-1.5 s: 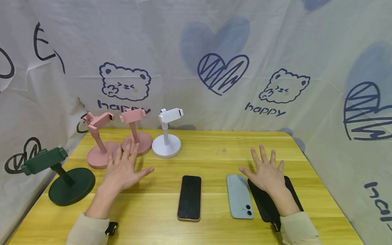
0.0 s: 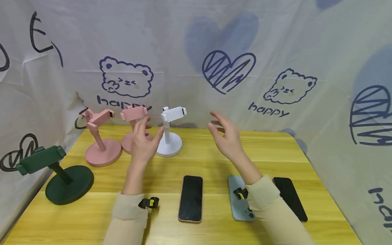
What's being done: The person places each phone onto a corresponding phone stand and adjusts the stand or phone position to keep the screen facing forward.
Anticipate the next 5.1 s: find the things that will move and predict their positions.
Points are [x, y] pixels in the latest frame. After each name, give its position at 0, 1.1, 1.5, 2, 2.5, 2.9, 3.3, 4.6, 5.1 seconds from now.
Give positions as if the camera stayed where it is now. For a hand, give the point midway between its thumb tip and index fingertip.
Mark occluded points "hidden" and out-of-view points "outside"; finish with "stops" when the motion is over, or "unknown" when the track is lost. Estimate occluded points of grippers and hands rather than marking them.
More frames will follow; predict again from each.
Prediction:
white phone stand: [167, 132] [168, 130] [178, 130] [209, 129] [237, 130] [249, 131] stops
left hand: [157, 122] [166, 121] [177, 119] [208, 119] [236, 120] [246, 123] [248, 125] [248, 114] [248, 115]
right hand: [207, 118] [183, 110] [193, 109] [227, 110] [256, 113] [266, 116] [267, 118] [253, 124] [253, 125]

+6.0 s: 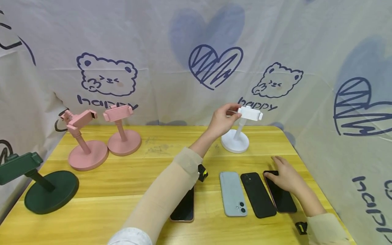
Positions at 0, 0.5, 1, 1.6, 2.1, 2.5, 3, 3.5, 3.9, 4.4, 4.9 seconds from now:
purple-edged phone: [281, 193] [280, 193] [280, 193] [265, 162] [237, 147] [223, 139] [220, 138] [214, 131] [211, 127] [211, 127] [221, 120]
left hand: [237, 111] [237, 111] [237, 111] [234, 110] [216, 119] [210, 133] [210, 141] [201, 134] [197, 131] [198, 132] [201, 125]
right hand: [263, 163] [265, 172] [266, 171] [260, 145] [239, 134] [229, 128] [226, 126] [226, 125] [215, 129] [214, 132] [223, 127]

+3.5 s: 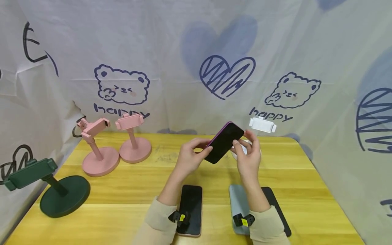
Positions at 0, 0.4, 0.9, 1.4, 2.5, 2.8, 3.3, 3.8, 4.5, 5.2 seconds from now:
purple-edged phone: [224, 142] [220, 137] [220, 137] [231, 131] [278, 99] [276, 98] [277, 103] [276, 105] [275, 104] [271, 106]
left hand: [211, 144] [207, 141] [208, 142] [211, 135] [246, 117] [248, 119] stops
right hand: [236, 135] [226, 139] [224, 142] [234, 137] [275, 107] [274, 106] [275, 107] [273, 107] [271, 105] [267, 107]

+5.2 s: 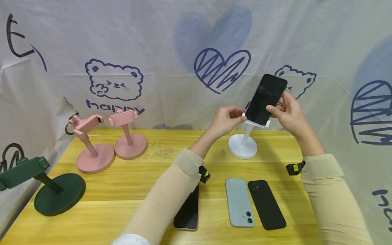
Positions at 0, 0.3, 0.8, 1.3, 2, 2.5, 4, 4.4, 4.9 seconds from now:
purple-edged phone: [266, 100] [264, 101] [263, 101] [263, 100] [263, 102] [263, 104] [261, 106] stops
right hand: [262, 102] [261, 104] [262, 97] [265, 94] [266, 99] [267, 101] [262, 100] stops

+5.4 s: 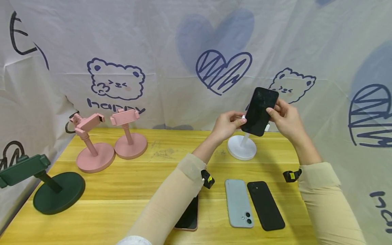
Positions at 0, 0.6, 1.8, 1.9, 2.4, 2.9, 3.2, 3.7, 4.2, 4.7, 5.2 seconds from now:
pink phone stand: [127, 133] [127, 133] [127, 133] [127, 133] [127, 133] [127, 133] [127, 133] [127, 133] [125, 130] [126, 129] [150, 130]
left hand: [242, 118] [241, 118] [242, 117] [243, 117] [242, 117] [239, 115] [216, 114] [160, 117] [127, 126] [128, 121] [150, 118]
right hand: [262, 105] [261, 106] [266, 109] [268, 112] [263, 122] stops

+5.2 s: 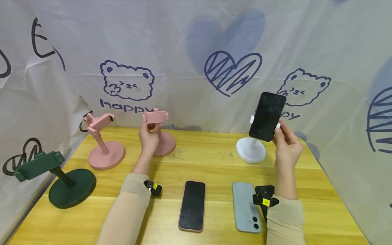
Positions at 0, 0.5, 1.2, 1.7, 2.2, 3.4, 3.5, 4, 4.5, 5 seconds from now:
pink phone stand: [159, 130] [191, 130] [218, 137] stops
left hand: [158, 118] [192, 119] [216, 129] [217, 129] [216, 129] [208, 120] [209, 122] stops
right hand: [273, 124] [274, 124] [273, 124] [278, 120] [234, 123] [231, 123] [231, 123] [231, 123] [230, 131] [206, 156]

